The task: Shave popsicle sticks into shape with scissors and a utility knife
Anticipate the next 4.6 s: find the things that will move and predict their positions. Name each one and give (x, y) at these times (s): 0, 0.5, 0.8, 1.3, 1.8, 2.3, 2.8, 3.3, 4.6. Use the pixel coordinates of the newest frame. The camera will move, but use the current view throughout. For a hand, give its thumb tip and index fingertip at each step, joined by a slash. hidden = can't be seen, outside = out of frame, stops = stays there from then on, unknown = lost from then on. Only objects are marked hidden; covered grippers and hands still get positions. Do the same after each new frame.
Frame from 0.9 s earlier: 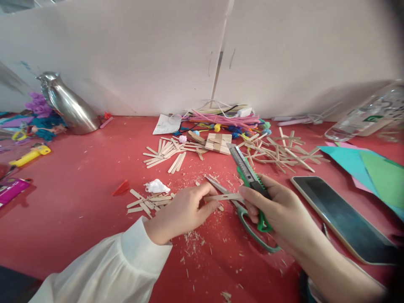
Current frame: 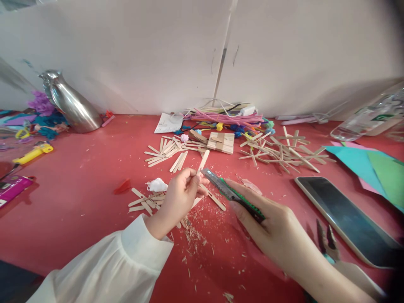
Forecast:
right hand: (234, 203)/(226, 182) (229, 206)/(221, 186) (228, 202)/(219, 190) (234, 209)/(224, 184) (233, 210)/(223, 187) (228, 203)/(220, 189) (231, 206)/(223, 185) (229, 206)/(220, 188) (238, 206)/(224, 185)

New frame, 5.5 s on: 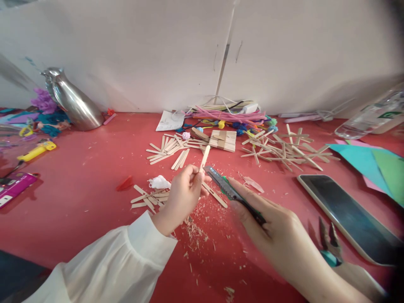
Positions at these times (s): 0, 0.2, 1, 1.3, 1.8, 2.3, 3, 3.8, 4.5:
green and black utility knife: (237, 196) (237, 196) (228, 193) (237, 196) (236, 197) (227, 195) (235, 198) (239, 191) (246, 181)
notched wooden popsicle stick: (202, 167) (203, 168) (204, 172) (203, 169) (203, 169) (203, 172) (205, 171) (186, 161) (224, 198)
left hand: (205, 171)/(203, 180) (205, 172)/(204, 181) (205, 176)/(204, 188) (205, 172)/(203, 184) (204, 173)/(204, 182) (203, 177)/(205, 187) (205, 175)/(205, 187) (191, 167)/(191, 175) (226, 204)/(221, 212)
right hand: (236, 202)/(228, 180) (236, 202)/(227, 180) (238, 206)/(226, 186) (235, 202)/(226, 182) (235, 203)/(225, 184) (238, 209)/(225, 187) (235, 202)/(225, 182) (236, 195)/(230, 193) (233, 185)/(243, 195)

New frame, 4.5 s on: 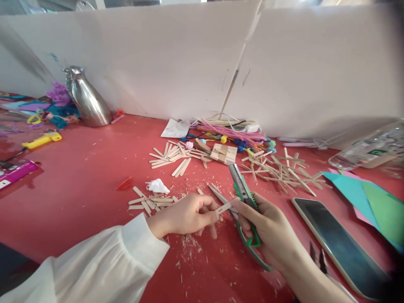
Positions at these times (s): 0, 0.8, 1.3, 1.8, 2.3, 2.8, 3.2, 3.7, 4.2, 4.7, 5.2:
green and black utility knife: (245, 196) (245, 194) (247, 195) (241, 197) (243, 194) (249, 192) (237, 199) (233, 204) (232, 206) stops
notched wooden popsicle stick: (222, 210) (221, 213) (220, 214) (224, 210) (223, 211) (224, 210) (205, 177) stops
left hand: (223, 215)/(218, 223) (226, 208)/(221, 222) (218, 198)/(217, 211) (229, 211)/(213, 225) (227, 213)/(216, 229) (223, 215)/(219, 230) (207, 181)/(206, 196) (206, 181)/(206, 192) (204, 185)/(204, 191) (205, 186)/(204, 194) (204, 185)/(202, 195)
right hand: (232, 198)/(241, 209) (232, 199)/(241, 207) (233, 198)/(242, 206) (228, 203)/(234, 205) (231, 201)/(238, 206) (235, 198)/(243, 203) (232, 207)/(230, 195) (229, 211)/(225, 197) (229, 213)/(224, 203) (229, 216)/(223, 206) (228, 216)/(223, 205)

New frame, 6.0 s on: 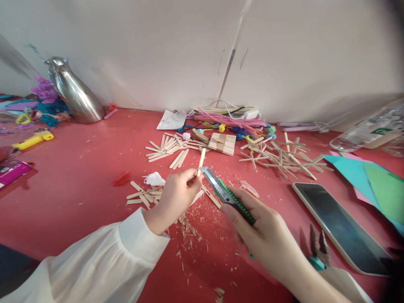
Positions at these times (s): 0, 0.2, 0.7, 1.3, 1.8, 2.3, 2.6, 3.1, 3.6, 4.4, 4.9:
right hand: (225, 204)/(220, 195) (225, 208)/(218, 195) (229, 209)/(218, 189) (229, 206)/(219, 188) (230, 208)/(221, 186) (230, 210)/(217, 189) (234, 209)/(223, 187) (230, 207)/(220, 190) (233, 212)/(226, 191) (230, 207)/(222, 186) (225, 211)/(214, 201)

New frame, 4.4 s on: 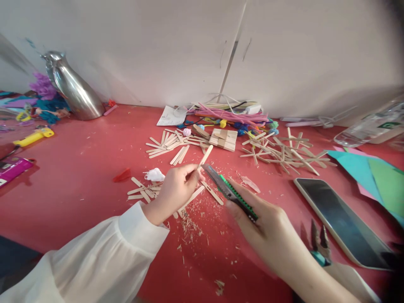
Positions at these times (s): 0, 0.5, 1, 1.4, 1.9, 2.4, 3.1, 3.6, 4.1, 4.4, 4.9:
right hand: (231, 202)/(222, 181) (225, 206)/(214, 196) (232, 205)/(222, 182) (235, 206)/(226, 183) (226, 206)/(218, 196) (224, 202)/(219, 209) (230, 206)/(220, 181) (236, 207)/(228, 183) (230, 204)/(224, 187) (230, 203)/(224, 195) (233, 207)/(224, 186)

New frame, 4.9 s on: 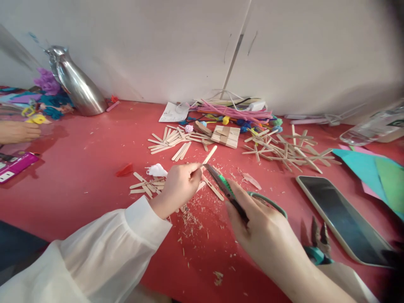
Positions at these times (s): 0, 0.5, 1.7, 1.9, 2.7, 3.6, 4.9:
green and black utility knife: (228, 193) (246, 182) (236, 182) (231, 188) (227, 191) (230, 191) (231, 192)
left hand: (205, 168)/(206, 180) (202, 168)/(206, 179) (205, 169)/(204, 178) (203, 167)/(201, 176) (202, 167)/(195, 181) (203, 167)/(202, 180) (203, 169)/(204, 179)
right hand: (234, 202)/(225, 182) (241, 190)/(239, 175) (233, 191)/(230, 172) (232, 198)/(224, 174) (226, 199)/(221, 177) (231, 199)/(224, 174) (237, 199)/(226, 177)

